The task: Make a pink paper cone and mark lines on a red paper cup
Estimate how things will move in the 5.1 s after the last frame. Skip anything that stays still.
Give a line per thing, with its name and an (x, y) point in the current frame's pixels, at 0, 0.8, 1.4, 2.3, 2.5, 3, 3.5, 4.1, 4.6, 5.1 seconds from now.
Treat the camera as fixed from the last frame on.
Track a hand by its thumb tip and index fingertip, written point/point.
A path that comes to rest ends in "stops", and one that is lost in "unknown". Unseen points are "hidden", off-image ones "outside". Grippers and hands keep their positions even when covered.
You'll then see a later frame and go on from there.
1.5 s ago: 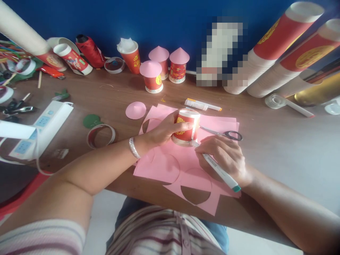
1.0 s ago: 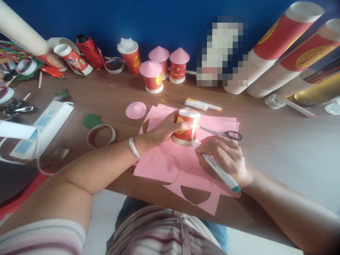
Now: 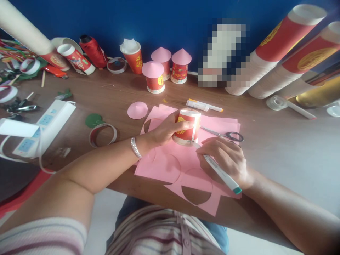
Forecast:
white marker with green end: (218, 169) (216, 170) (218, 173) (219, 166) (219, 167) (211, 170) (219, 167) (219, 169) (217, 168) (216, 167)
left hand: (198, 126)/(194, 123) (199, 126)/(196, 122) (198, 127)/(192, 125) (194, 119)/(194, 112) (193, 118)/(194, 114) (201, 129)/(193, 125) (195, 122)/(199, 120) (200, 125)/(197, 121) (201, 127)/(194, 127) (202, 128)/(194, 126)
right hand: (202, 149)/(199, 157) (200, 151)/(197, 157) (202, 154)/(197, 160) (204, 151)/(201, 154) (204, 153)/(198, 156) (198, 158)/(193, 160) (203, 152)/(200, 153) (202, 154)/(199, 156) (202, 152)/(198, 156) (200, 151)/(198, 154)

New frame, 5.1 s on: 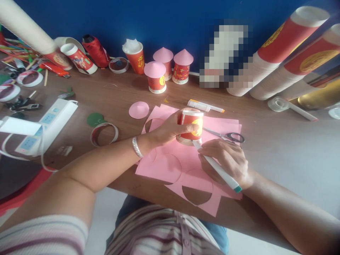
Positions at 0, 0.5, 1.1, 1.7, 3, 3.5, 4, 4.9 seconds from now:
left hand: (204, 129)/(195, 126) (203, 129)/(197, 125) (204, 129)/(195, 127) (203, 131)/(198, 124) (203, 131)/(199, 123) stops

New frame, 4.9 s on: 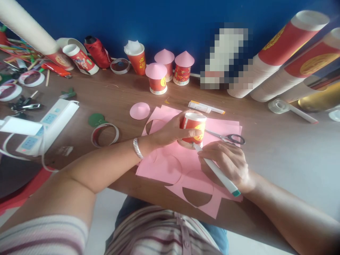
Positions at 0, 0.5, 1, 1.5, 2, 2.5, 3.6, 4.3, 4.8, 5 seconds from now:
white marker with green end: (217, 171) (216, 170) (218, 169) (218, 171) (217, 171) (218, 171) (216, 173) (218, 177) (214, 179) (209, 182)
left hand: (203, 133)/(201, 123) (203, 133)/(201, 125) (202, 133)/(201, 124) (202, 132)/(200, 125) (203, 133)/(199, 129) (202, 131)/(196, 127) (203, 131)/(197, 127) (203, 130)/(200, 125) (198, 122)/(199, 115) (203, 128)/(199, 120)
right hand: (204, 154)/(200, 158) (205, 155)/(199, 157) (206, 153)/(202, 156) (205, 154)/(201, 157) (207, 154)/(201, 158) (208, 153)/(203, 157) (205, 154)/(200, 160) (204, 161)/(199, 165) (200, 164)/(195, 169) (198, 168)/(192, 172)

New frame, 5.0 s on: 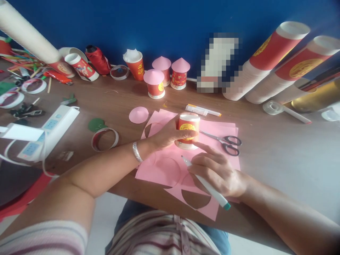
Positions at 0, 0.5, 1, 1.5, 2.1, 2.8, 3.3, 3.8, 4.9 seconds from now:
white marker with green end: (206, 183) (216, 176) (214, 174) (213, 173) (216, 176) (214, 173) (213, 173) (214, 173) (210, 175)
right hand: (195, 170)/(190, 174) (203, 160)/(198, 164) (202, 158)/(197, 161) (202, 157)/(197, 159) (202, 159)/(198, 164) (203, 157)/(197, 160) (202, 156)/(196, 159) (204, 157)/(198, 161) (200, 157)/(195, 162)

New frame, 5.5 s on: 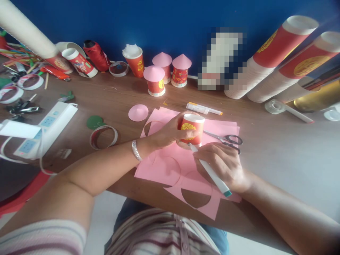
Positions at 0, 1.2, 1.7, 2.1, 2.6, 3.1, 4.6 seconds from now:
white marker with green end: (211, 172) (214, 170) (215, 169) (214, 172) (214, 172) (215, 171) (216, 179)

